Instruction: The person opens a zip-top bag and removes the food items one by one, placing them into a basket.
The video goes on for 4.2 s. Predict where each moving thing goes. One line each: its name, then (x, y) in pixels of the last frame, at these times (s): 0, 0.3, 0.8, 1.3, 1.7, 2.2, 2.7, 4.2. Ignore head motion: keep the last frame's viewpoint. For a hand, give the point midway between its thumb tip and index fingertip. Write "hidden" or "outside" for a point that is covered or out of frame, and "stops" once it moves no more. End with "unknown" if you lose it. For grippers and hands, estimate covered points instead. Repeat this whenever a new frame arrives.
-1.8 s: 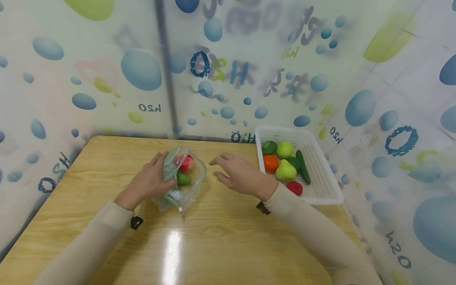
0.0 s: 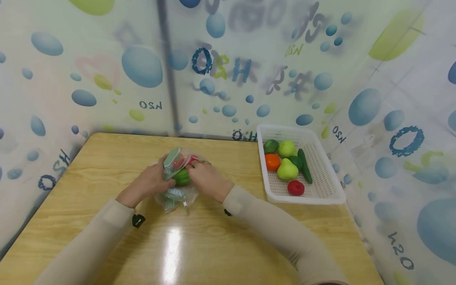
light green cucumber with stem: (182, 176) (187, 173) (201, 170) (228, 162) (268, 151) (304, 161) (308, 184) (308, 184)
right hand: (187, 174) (193, 171) (205, 168) (232, 159) (270, 153) (309, 171) (313, 180) (204, 172)

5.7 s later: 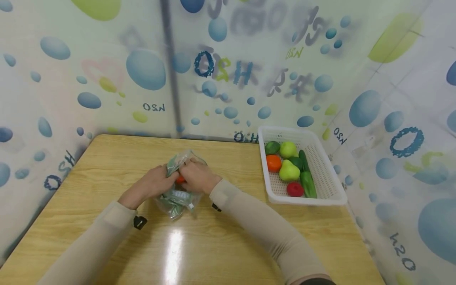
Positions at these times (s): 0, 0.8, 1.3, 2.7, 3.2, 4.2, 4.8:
orange persimmon with green leaf cap: (181, 178) (185, 175) (190, 169) (272, 160) (278, 172) (277, 184) hidden
left hand: (170, 176) (172, 168) (170, 166) (173, 168) (171, 167) (173, 170) (175, 172)
right hand: (176, 179) (180, 172) (186, 169) (263, 160) (272, 172) (269, 180) (251, 170)

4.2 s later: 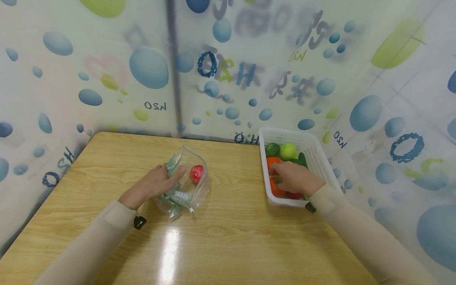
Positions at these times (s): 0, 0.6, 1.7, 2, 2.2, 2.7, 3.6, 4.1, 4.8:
small pinkish-red round fruit: (197, 174) (197, 174) (196, 176) (195, 176) (194, 177) (194, 177) (200, 174) (214, 167) (274, 161)
right hand: (270, 182) (252, 172) (191, 174) (192, 180) (191, 179) (189, 178) (191, 176) (205, 169) (265, 159)

